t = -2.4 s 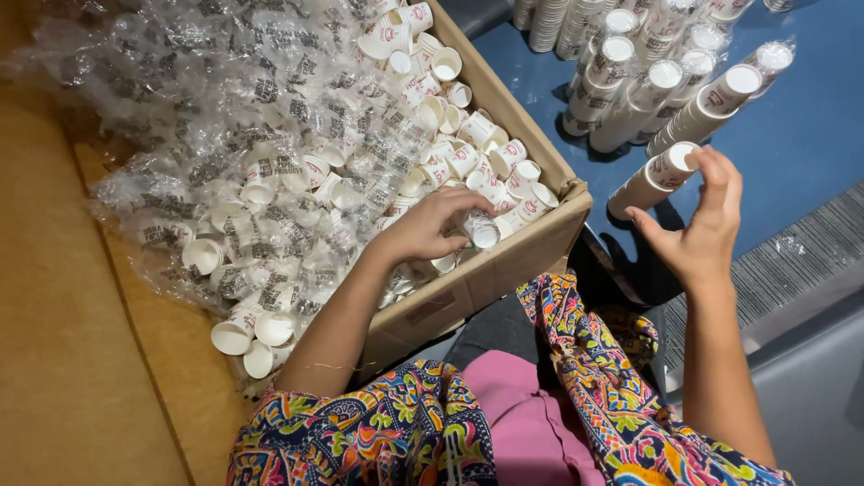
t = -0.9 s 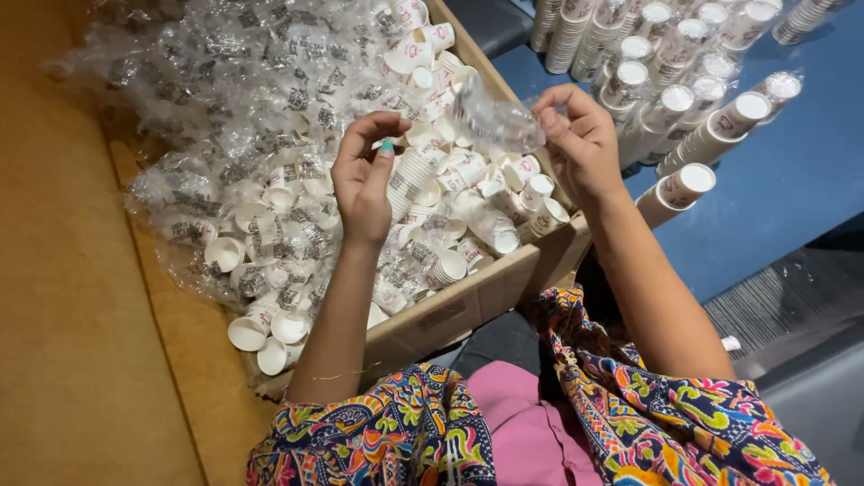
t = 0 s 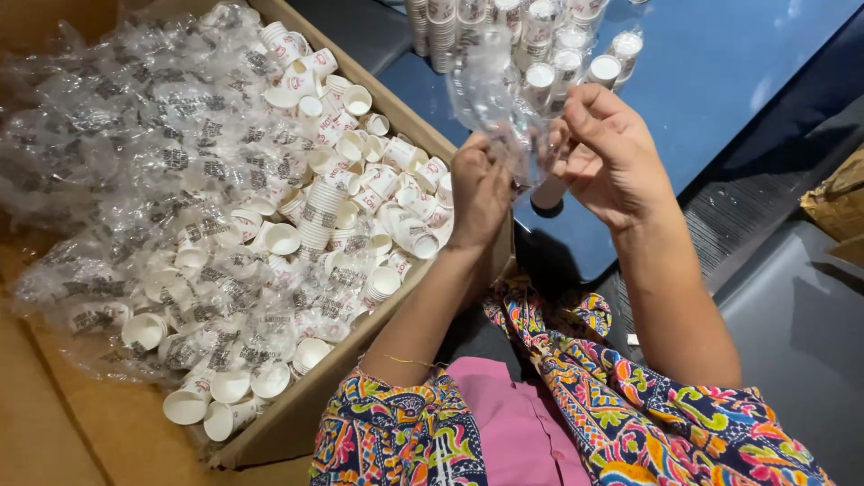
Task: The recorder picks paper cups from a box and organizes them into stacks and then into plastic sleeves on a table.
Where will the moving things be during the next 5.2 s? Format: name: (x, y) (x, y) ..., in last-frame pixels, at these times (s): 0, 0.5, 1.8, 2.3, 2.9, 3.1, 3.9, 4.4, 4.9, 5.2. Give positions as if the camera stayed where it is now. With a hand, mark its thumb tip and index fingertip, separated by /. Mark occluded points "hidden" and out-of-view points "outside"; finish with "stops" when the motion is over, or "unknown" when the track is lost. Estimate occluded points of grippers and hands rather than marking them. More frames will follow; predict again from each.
tall stack of paper cups: (551, 186) hidden (563, 172) (563, 173) (544, 166) (551, 167) (595, 145) (576, 165) (591, 170) (590, 166)
clear plastic sleeve: (494, 101) (596, 93) (568, 163) (566, 166) (542, 157) (552, 160) (596, 143) (579, 161) (594, 164) (593, 159)
left hand: (512, 147)/(518, 144) (565, 117)/(561, 127) (537, 173)/(529, 176) (538, 175)/(528, 178) (530, 179)/(528, 172) (533, 174)/(532, 178) (532, 172)/(544, 165) (561, 190)/(560, 144) (568, 191)/(578, 165) (566, 189)/(567, 170)
right hand: (575, 111)/(570, 105) (610, 108)/(616, 93) (579, 176)/(580, 163) (571, 181)/(573, 174) (575, 163)/(576, 177) (576, 165)/(578, 169) (568, 183)/(577, 175) (574, 205)/(573, 202) (583, 215)/(594, 210) (583, 213)/(593, 208)

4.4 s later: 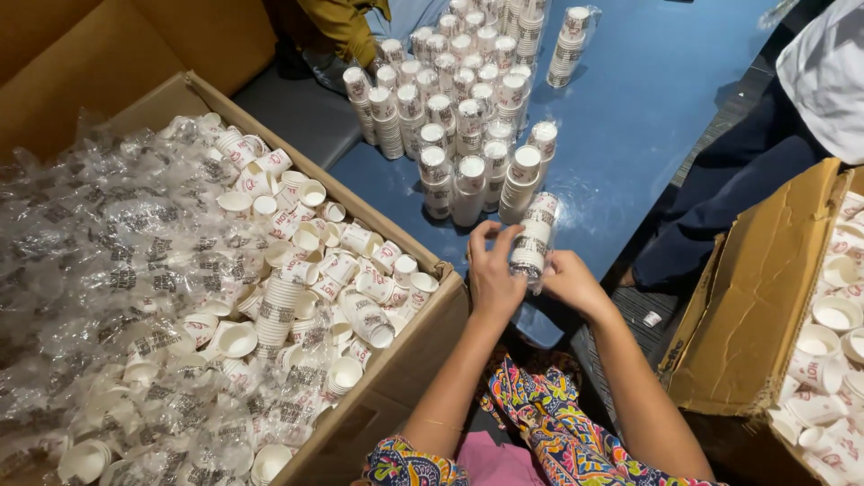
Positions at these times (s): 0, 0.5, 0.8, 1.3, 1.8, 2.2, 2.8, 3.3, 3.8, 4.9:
tall stack of paper cups: (533, 239) (547, 243) (545, 240) (542, 255) (559, 247) (547, 255) (545, 263) (550, 254) (550, 257) (593, 193)
clear plastic sleeve: (535, 236) (548, 239) (546, 236) (542, 252) (564, 238) (549, 250) (545, 260) (550, 254) (550, 257) (593, 193)
left hand: (520, 266)/(512, 227) (527, 268)/(531, 245) (525, 265)/(522, 249) (541, 248)/(519, 248) (500, 215)/(491, 204) (530, 254)/(536, 238) (540, 262)/(542, 248) (545, 263)/(551, 247) (562, 274)/(555, 220) (530, 256)/(507, 227)
right hand: (538, 274)/(537, 271) (546, 285)/(556, 279) (545, 284)/(554, 278) (548, 269)/(544, 227) (541, 265)/(547, 230) (540, 277)/(555, 219) (551, 263)/(554, 254) (548, 269)/(551, 239) (543, 273)/(554, 251) (569, 207)/(611, 186)

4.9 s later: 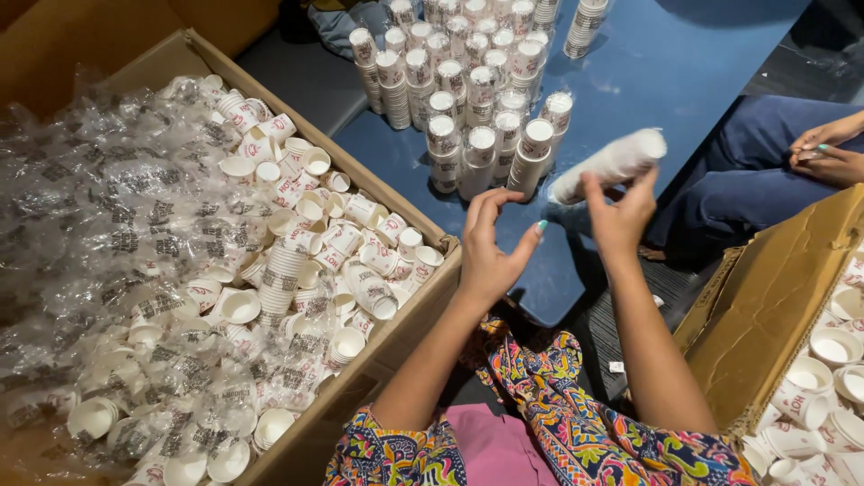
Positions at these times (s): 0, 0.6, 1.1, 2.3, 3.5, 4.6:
tall stack of paper cups: (607, 167) (580, 154) (572, 154) stops
clear plastic sleeve: (607, 167) (580, 154) (572, 154) stops
short stack of paper cups: hidden hidden hidden (319, 260) (309, 265) (211, 256)
left hand: (538, 228)/(516, 197) (363, 296)/(352, 273) (361, 288)/(361, 274) (309, 254)/(298, 237) (313, 255)/(311, 246) (194, 252)/(181, 244)
right hand: (581, 181)/(627, 160) (555, 185)/(602, 158) (492, 202)/(496, 187) (325, 248)/(336, 250) (318, 254)/(311, 246) (266, 172)/(241, 163)

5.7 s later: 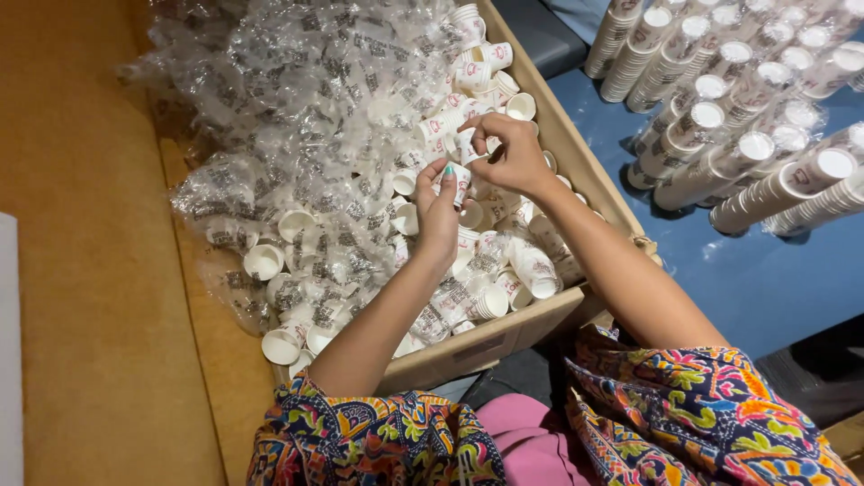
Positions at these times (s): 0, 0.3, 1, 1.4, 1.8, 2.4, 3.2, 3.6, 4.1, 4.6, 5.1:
short stack of paper cups: (454, 184) (459, 183) (420, 175) (433, 182) (458, 180) (439, 175) (455, 177) (457, 180) (444, 180) (446, 180) (458, 181)
left hand: (449, 171)/(447, 162) (453, 172)/(452, 157) (408, 167)/(403, 156) (427, 171)/(426, 160) (447, 174)/(451, 164) (434, 166)/(433, 156) (450, 173)/(450, 159) (452, 173)/(452, 164) (433, 171)/(435, 166) (434, 170)/(436, 167) (440, 173)/(443, 172)
right hand: (475, 158)/(489, 151) (472, 158)/(488, 148) (444, 175)/(435, 153) (474, 163)/(483, 133) (470, 134)/(477, 134) (490, 115)/(486, 121) (485, 180)/(485, 156) (487, 198)/(489, 166) (494, 169)/(484, 143) (487, 170)/(489, 134) (475, 153)/(480, 149)

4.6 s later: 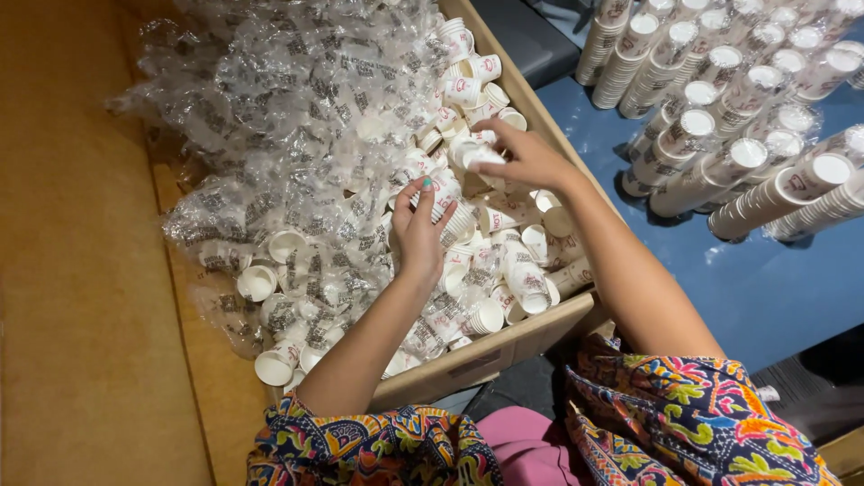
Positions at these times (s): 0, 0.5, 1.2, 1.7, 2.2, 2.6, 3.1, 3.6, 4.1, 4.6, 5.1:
short stack of paper cups: (436, 196) (448, 197) (456, 212) (456, 210) (451, 208) (456, 209) (462, 201) (464, 206) (451, 196) (472, 201) (466, 200)
left hand: (424, 187)/(426, 183) (430, 190)/(433, 188) (460, 200)/(443, 200) (457, 196)/(441, 202) (453, 197)/(438, 195) (458, 199)/(454, 184) (458, 199)/(455, 183) (455, 196)/(451, 193) (442, 191)/(433, 192) (463, 191)/(481, 195) (452, 193)/(476, 195)
right hand: (477, 185)/(478, 149) (463, 169)/(469, 165) (501, 199)/(509, 181) (483, 179)/(481, 179) (496, 247)/(504, 206) (482, 178)/(495, 157) (482, 154)/(479, 146) (515, 140)/(523, 126) (485, 175)/(489, 171) (506, 157)/(508, 138) (525, 196)/(514, 180)

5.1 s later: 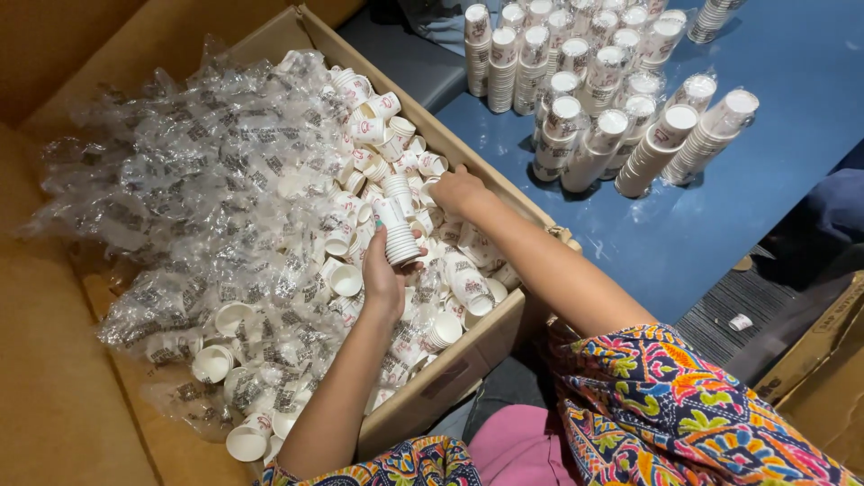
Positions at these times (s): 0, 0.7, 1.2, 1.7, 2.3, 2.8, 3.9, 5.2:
short stack of paper cups: (396, 231) (403, 237) (405, 243) (411, 242) (406, 247) (402, 246) (409, 245) (410, 245)
right hand: (454, 210)/(440, 199) (398, 205)/(392, 194) (400, 172)/(390, 171) (398, 202)/(392, 220) (402, 198)/(411, 194) (411, 183)/(412, 174) (409, 187)/(417, 181) (438, 181)/(434, 175)

